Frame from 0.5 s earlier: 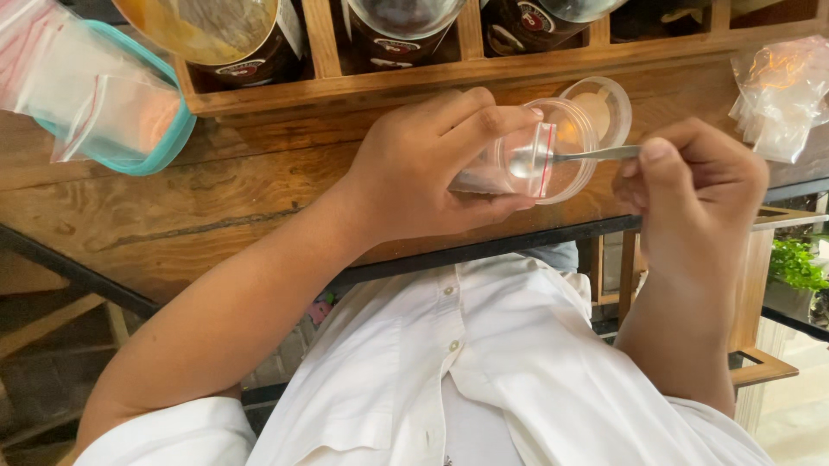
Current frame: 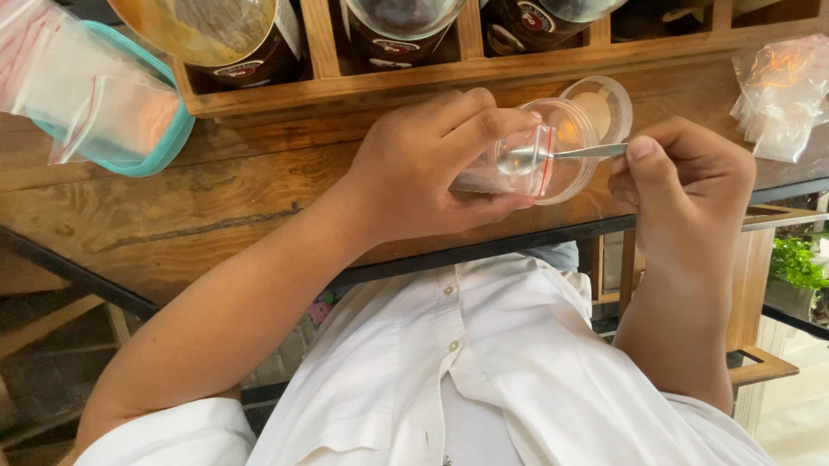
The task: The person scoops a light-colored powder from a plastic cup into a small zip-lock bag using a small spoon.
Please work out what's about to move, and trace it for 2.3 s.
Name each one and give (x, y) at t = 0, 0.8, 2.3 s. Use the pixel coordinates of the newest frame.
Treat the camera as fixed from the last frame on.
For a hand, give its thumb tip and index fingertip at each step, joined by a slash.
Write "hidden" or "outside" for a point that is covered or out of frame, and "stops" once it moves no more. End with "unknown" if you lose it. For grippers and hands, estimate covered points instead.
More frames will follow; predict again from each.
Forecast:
small metal spoon: (570, 154) (558, 170) (556, 170)
left hand: (530, 185)/(533, 124) (542, 198)/(536, 122) (530, 198)/(527, 111)
right hand: (637, 136)/(619, 165) (640, 183)/(621, 165) (603, 167)/(595, 179)

